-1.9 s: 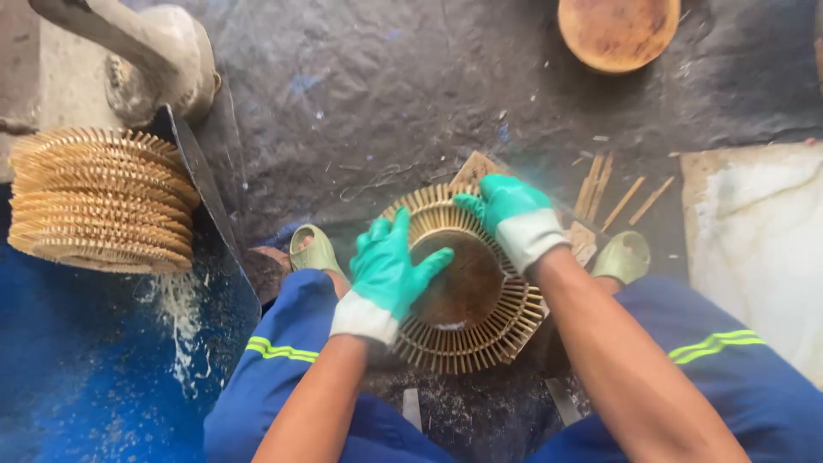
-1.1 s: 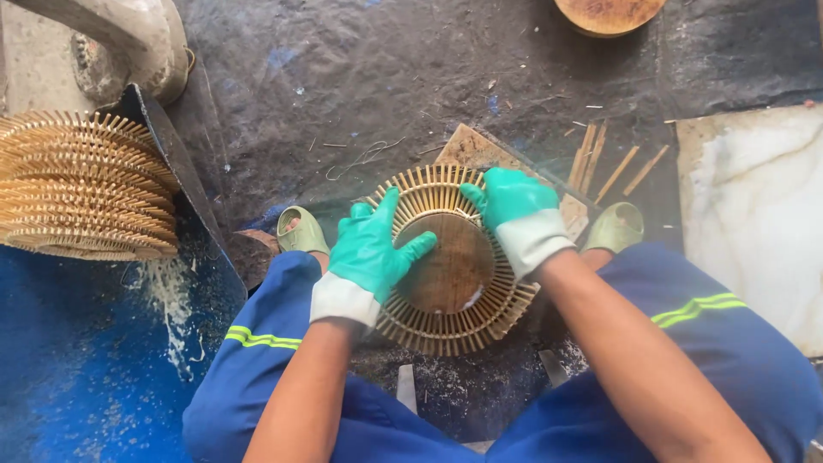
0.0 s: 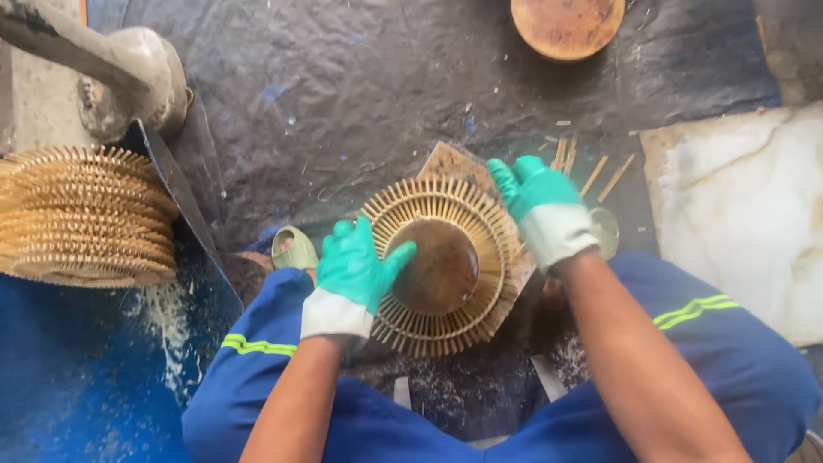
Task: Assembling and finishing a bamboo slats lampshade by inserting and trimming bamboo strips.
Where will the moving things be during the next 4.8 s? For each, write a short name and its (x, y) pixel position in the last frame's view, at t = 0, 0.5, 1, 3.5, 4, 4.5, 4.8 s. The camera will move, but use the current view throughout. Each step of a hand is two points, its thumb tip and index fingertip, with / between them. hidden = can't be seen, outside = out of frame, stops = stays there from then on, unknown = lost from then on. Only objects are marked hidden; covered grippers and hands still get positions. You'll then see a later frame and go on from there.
round bamboo slat lampshade frame with wooden center disc: (431, 266) (443, 255) (441, 266) (438, 237) (436, 236) (429, 232) (430, 233)
left hand: (413, 254)/(365, 213) (438, 251)/(390, 206) (440, 244)/(394, 191) (446, 257)/(389, 208) (451, 251)/(379, 206) (451, 244)/(370, 214) (450, 245)/(369, 213)
right hand: (489, 173)/(513, 186) (466, 200)/(491, 203) (461, 197)/(491, 195) unknown

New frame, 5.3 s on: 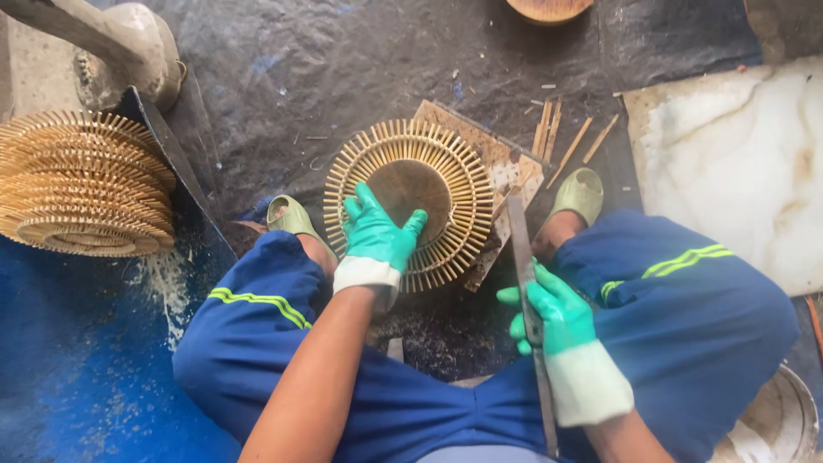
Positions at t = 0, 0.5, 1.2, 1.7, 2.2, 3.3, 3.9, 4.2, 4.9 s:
round bamboo slat lampshade frame with wooden center disc: (408, 205) (412, 221) (427, 213) (409, 226) (417, 227) (411, 210) stops
long dark metal blade: (534, 324) (640, 190) (545, 221) (557, 195) (564, 224) (548, 199) (548, 322) (529, 332) (600, 202)
thin bamboo stick: (500, 206) (500, 206) hidden hidden (458, 235) (517, 208) (499, 283) (498, 292) (545, 204)
left hand: (423, 219)/(352, 185) (418, 236)/(373, 181) (424, 235)/(392, 170) (431, 214)/(398, 165) (438, 216)/(444, 212) (438, 236)/(392, 176) (441, 226)/(383, 173) (441, 225)/(385, 170) (434, 239)/(407, 177)
right hand: (532, 288)/(526, 268) (610, 173)/(611, 177) (528, 208)/(534, 223) (519, 197)/(530, 200) (519, 221)/(514, 222) (522, 210)/(537, 209) (533, 273)/(524, 258) (517, 295)/(503, 273) (558, 198)/(588, 165)

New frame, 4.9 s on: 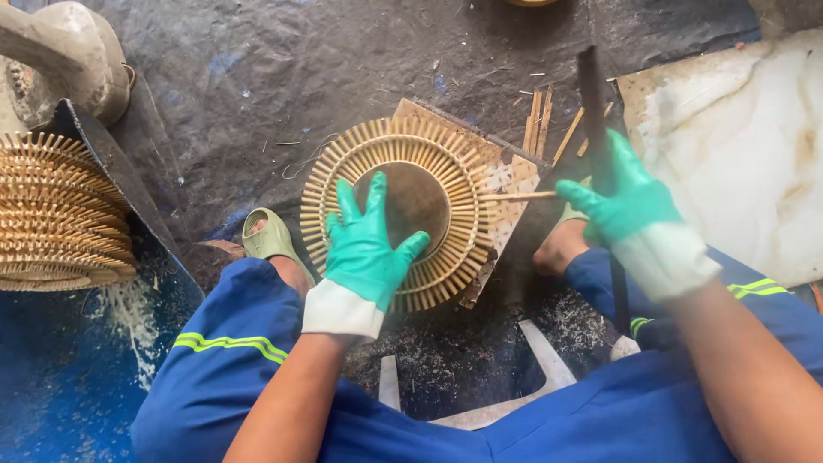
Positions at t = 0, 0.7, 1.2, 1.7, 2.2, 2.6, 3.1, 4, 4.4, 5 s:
long dark metal blade: (606, 193) (573, 333) (545, 345) (568, 193) (569, 196) (560, 195) (575, 187) (564, 186) (554, 196) (659, 287)
thin bamboo stick: (540, 195) (520, 289) (503, 319) (520, 201) (523, 207) (520, 206) (536, 196) (526, 197) (519, 207) (509, 266)
left hand: (422, 244)/(385, 176) (428, 248)/(394, 172) (426, 247)/(393, 171) (432, 245)/(396, 173) (425, 262)/(409, 184) (427, 252)/(392, 178) (421, 257)/(406, 191) (426, 257)/(404, 188) stops
right hand: (559, 191)/(590, 151) (551, 278)/(538, 262) (521, 296)/(519, 273) (537, 200)/(582, 139) (537, 204)/(567, 189) (529, 203)/(547, 192) (544, 192)/(565, 181) (534, 195)/(551, 187) (525, 205)/(543, 203) (523, 258)/(514, 236)

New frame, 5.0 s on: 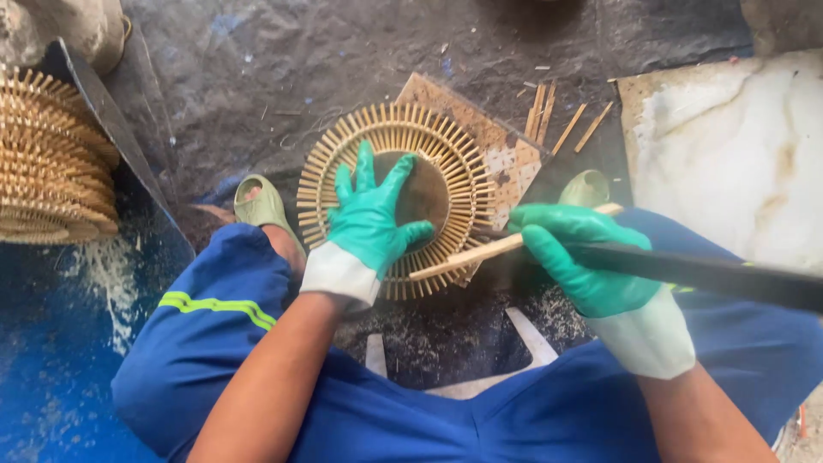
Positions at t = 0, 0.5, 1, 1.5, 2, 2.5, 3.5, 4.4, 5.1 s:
round bamboo slat lampshade frame with wooden center disc: (396, 201) (397, 200) (394, 203) (393, 187) (395, 194) (394, 191) (395, 191) (396, 187) (399, 181)
long dark metal blade: (669, 268) (651, 283) (643, 282) (639, 165) (565, 166) (643, 214) (663, 219) (568, 167) (565, 169)
thin bamboo stick: (517, 242) (504, 250) (506, 260) (547, 189) (514, 199) (519, 204) (515, 216) (518, 202) (518, 195)
left hand: (429, 236)/(408, 157) (430, 236)/(414, 157) (426, 239)/(416, 158) (427, 230)/(407, 154) (421, 242)/(411, 162) (424, 239)/(416, 159) (408, 239)/(424, 175) (422, 237)/(422, 166) (429, 234)/(427, 168)
right hand: (532, 234)/(523, 212) (524, 244)/(512, 221) (530, 249)/(514, 228) (565, 190)/(570, 192) (523, 194)/(536, 196) (537, 196)/(522, 190) (532, 208)/(522, 202) (531, 193)/(545, 199) (528, 187)/(548, 188)

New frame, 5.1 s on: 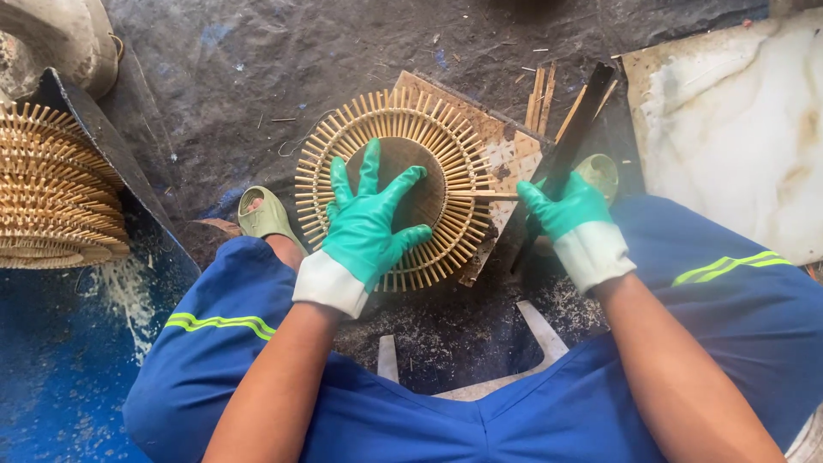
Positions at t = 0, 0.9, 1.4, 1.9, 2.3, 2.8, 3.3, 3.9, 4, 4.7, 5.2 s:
round bamboo slat lampshade frame with wooden center disc: (393, 189) (400, 190) (401, 192) (404, 195) (401, 200) (405, 200) (399, 198) (398, 198) (400, 202) (410, 199) (407, 201)
long dark metal blade: (561, 167) (565, 164) (580, 159) (562, 172) (581, 163) (570, 195) (536, 351) (561, 326) (599, 248) (565, 176) (554, 324)
thin bamboo stick: (514, 195) (519, 194) (528, 189) (523, 197) (531, 188) (530, 194) (515, 306) (533, 314) (541, 251) (527, 196) (520, 306)
left hand: (426, 240)/(420, 175) (428, 236)/(407, 165) (422, 244)/(416, 178) (425, 241)/(414, 171) (416, 249)/(418, 187) (430, 237)/(413, 170) (438, 224)/(391, 159) (432, 230)/(395, 162) (427, 238)/(401, 169) stops
right hand: (523, 188)/(545, 187) (528, 187)/(549, 189) (536, 184)/(552, 188) (531, 186)/(550, 189) (541, 181)/(561, 186) (543, 189)/(552, 189) (524, 310)/(499, 290) (543, 277)/(530, 261) (566, 229)/(570, 215) (538, 194)/(549, 180) (543, 280)/(517, 266)

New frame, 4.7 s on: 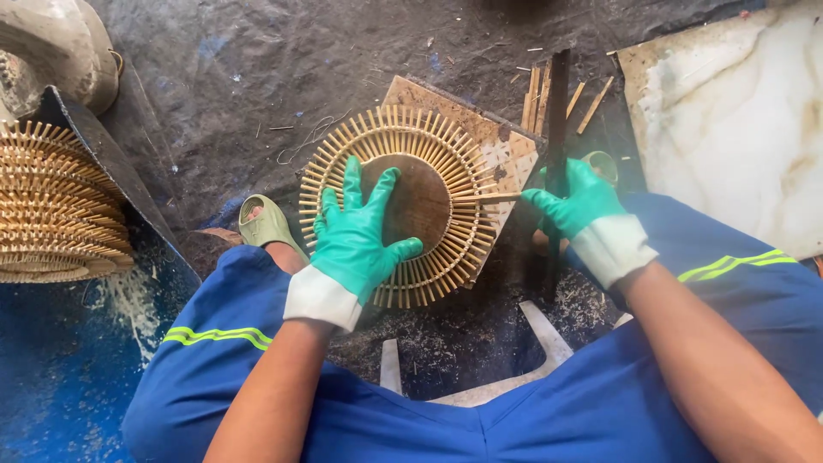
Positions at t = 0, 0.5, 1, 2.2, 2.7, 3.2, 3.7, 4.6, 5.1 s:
round bamboo slat lampshade frame with wooden center disc: (399, 206) (397, 208) (395, 204) (400, 208) (387, 208) (401, 205) (399, 204) (402, 226) (398, 224)
long dark metal blade: (556, 174) (547, 329) (562, 315) outside (708, 395) (744, 71) (514, 148) (500, 241) (500, 241)
thin bamboo stick: (518, 195) (513, 311) (523, 312) hidden (702, 345) (707, 110) hidden hidden hidden
left hand: (418, 251)/(392, 173) (415, 249)/(392, 170) (409, 249)/(394, 170) (426, 234)/(391, 171) (416, 238)/(372, 172) (432, 237)/(382, 178) (427, 233)/(371, 178) (376, 152)/(357, 156) (381, 151)/(360, 152)
right hand: (528, 193)/(540, 178) (534, 284)/(509, 269) (541, 269)/(537, 245) outside (733, 363)/(732, 371) (700, 116)/(743, 100) (496, 157)/(516, 152) (385, 146)/(410, 144) (394, 142)/(421, 145)

